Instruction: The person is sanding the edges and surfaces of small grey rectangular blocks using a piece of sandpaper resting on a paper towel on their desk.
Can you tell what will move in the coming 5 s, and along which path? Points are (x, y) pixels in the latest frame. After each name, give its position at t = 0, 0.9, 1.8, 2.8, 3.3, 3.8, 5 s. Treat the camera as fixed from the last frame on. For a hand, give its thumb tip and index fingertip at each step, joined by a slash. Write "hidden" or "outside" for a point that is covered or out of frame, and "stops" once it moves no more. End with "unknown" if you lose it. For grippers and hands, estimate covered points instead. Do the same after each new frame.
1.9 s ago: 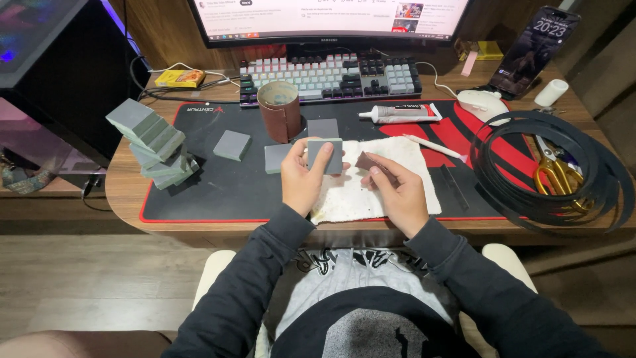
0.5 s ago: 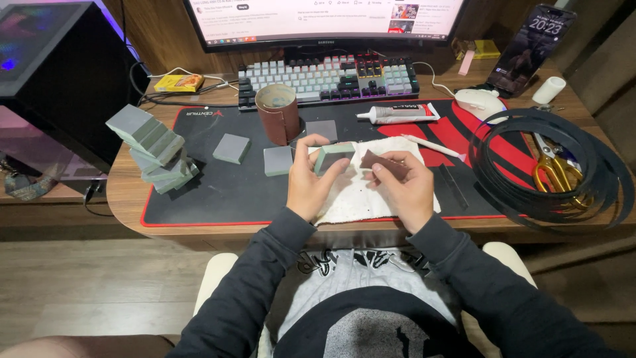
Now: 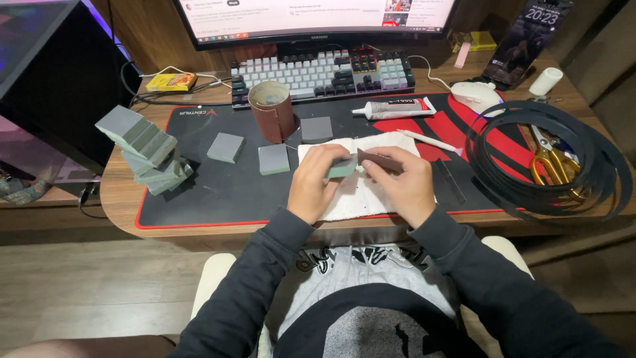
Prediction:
brown sandpaper piece: (374, 161) (368, 164) (359, 168) stops
right hand: (366, 163)/(367, 153) (365, 165)/(359, 155) (363, 171)/(354, 161) (364, 177)/(355, 162) (365, 175)/(357, 160) stops

